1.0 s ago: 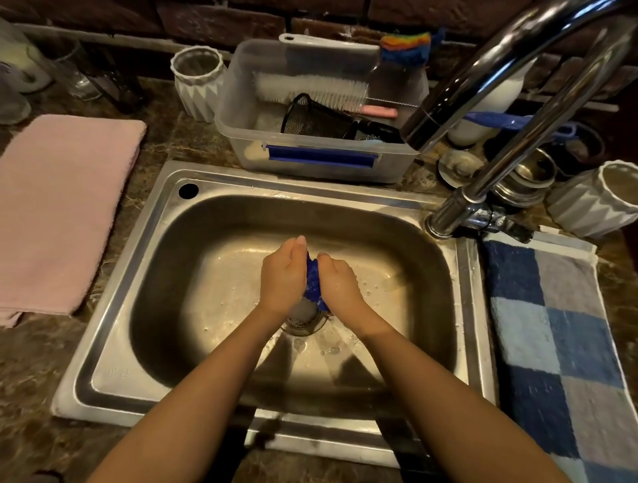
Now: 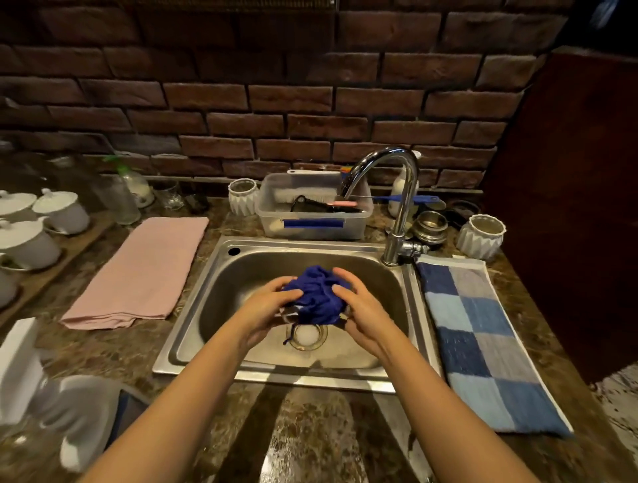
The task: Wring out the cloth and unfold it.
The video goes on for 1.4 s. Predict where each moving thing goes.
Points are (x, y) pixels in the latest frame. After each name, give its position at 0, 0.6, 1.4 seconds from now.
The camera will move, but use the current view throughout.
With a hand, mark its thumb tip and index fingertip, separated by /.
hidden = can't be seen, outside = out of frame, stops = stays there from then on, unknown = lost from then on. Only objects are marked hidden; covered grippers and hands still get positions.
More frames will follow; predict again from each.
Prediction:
blue cloth: (317, 294) (305, 341) (275, 477)
left hand: (303, 294)/(306, 282) (252, 301)/(258, 290) (196, 435)/(203, 411)
right hand: (330, 288)/(326, 271) (351, 363)/(341, 347) (368, 448)/(366, 439)

